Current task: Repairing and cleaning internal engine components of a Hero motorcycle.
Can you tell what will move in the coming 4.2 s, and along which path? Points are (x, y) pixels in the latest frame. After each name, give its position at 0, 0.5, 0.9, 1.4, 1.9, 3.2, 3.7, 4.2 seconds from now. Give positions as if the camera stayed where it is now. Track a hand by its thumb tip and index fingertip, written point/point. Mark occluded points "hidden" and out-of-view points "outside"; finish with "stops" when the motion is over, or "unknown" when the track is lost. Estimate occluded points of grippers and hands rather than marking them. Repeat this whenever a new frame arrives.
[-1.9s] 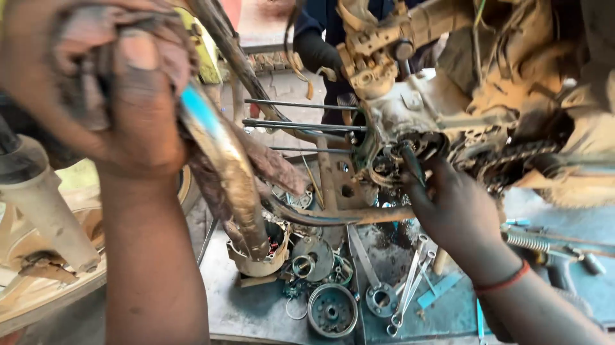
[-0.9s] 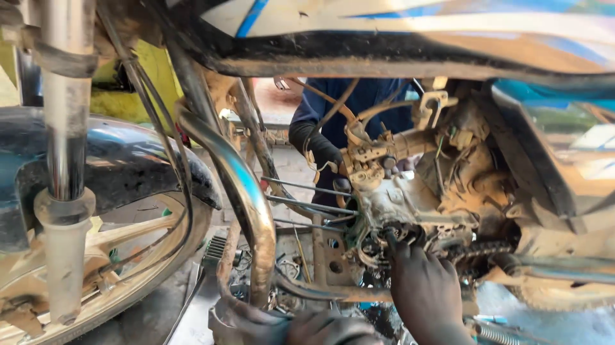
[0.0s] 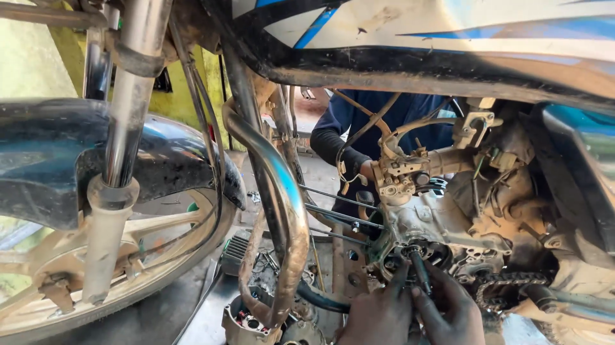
dirty pinkish-brown rag: hidden hidden hidden outside outside hidden (406, 308) (401, 310)
left hand: (406, 310)/(400, 296) (420, 326)/(405, 300) (421, 328)/(409, 301) (423, 317)/(398, 264) (425, 319)/(395, 262) (410, 337)/(408, 330) (405, 303)/(407, 278) (373, 264)/(373, 248)
right hand: (415, 295)/(427, 266) (428, 292)/(435, 274) (428, 288)/(434, 270) (428, 284)/(433, 272) (426, 285)/(434, 276) (422, 293)/(430, 277) (423, 324)/(423, 301) (454, 286)/(448, 270)

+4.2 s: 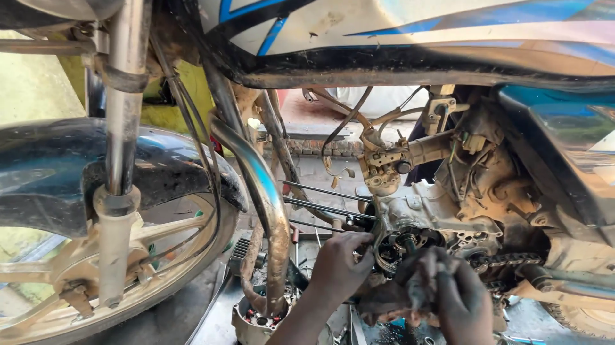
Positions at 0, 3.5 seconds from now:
dirty pinkish-brown rag: (402, 295) (270, 139)
left hand: (370, 252)/(370, 238) (244, 136)/(252, 131)
right hand: (451, 268)/(445, 253) outside

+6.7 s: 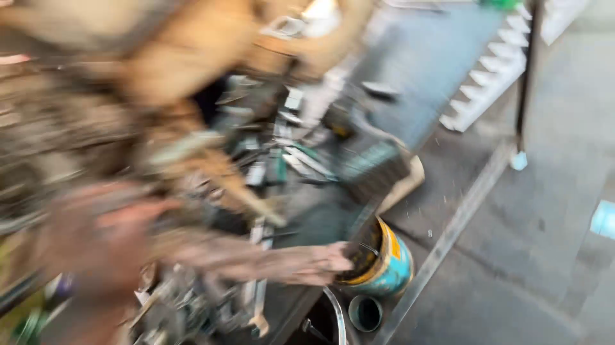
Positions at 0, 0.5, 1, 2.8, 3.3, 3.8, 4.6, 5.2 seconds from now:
dirty pinkish-brown rag: (226, 255) outside outside hidden hidden hidden outside outside
thin flat metal scraper blade: hidden hidden (332, 228) hidden hidden hidden (126, 216) (96, 242)
left hand: (155, 227)/(155, 217) outside/(240, 333) outside unknown

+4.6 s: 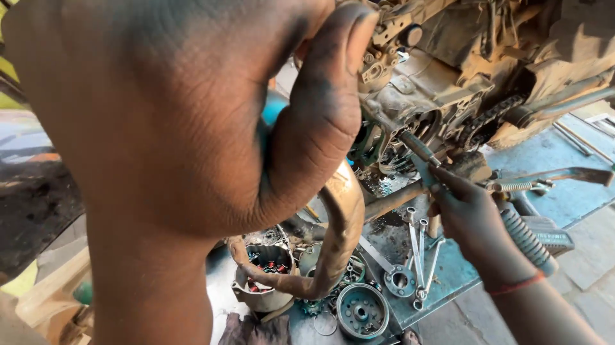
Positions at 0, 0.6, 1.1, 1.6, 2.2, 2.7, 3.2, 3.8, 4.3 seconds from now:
thin flat metal scraper blade: (423, 172) (407, 181) (397, 182) (398, 183) (399, 183) (398, 181) (404, 187) hidden hidden
right hand: (432, 189)/(430, 172) (402, 203)/(411, 173) (388, 203)/(402, 179) (388, 194)/(399, 180) (391, 194)/(405, 178) (385, 197)/(408, 175) (394, 193)/(417, 173) (410, 203)/(414, 176) (431, 193)/(436, 183)

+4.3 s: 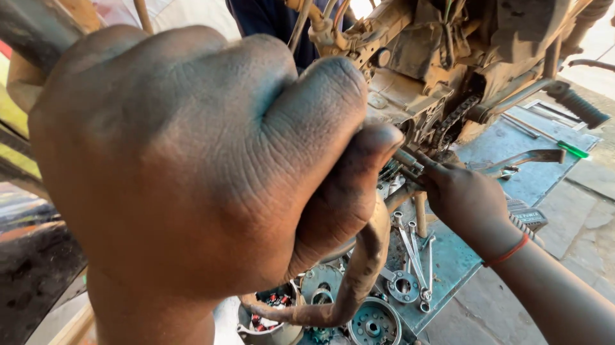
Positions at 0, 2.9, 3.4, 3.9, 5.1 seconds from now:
left hand: (353, 122)/(318, 86) (412, 155)/(397, 159) (416, 154)/(401, 159) (410, 154)/(395, 156) (546, 213)/(536, 205)

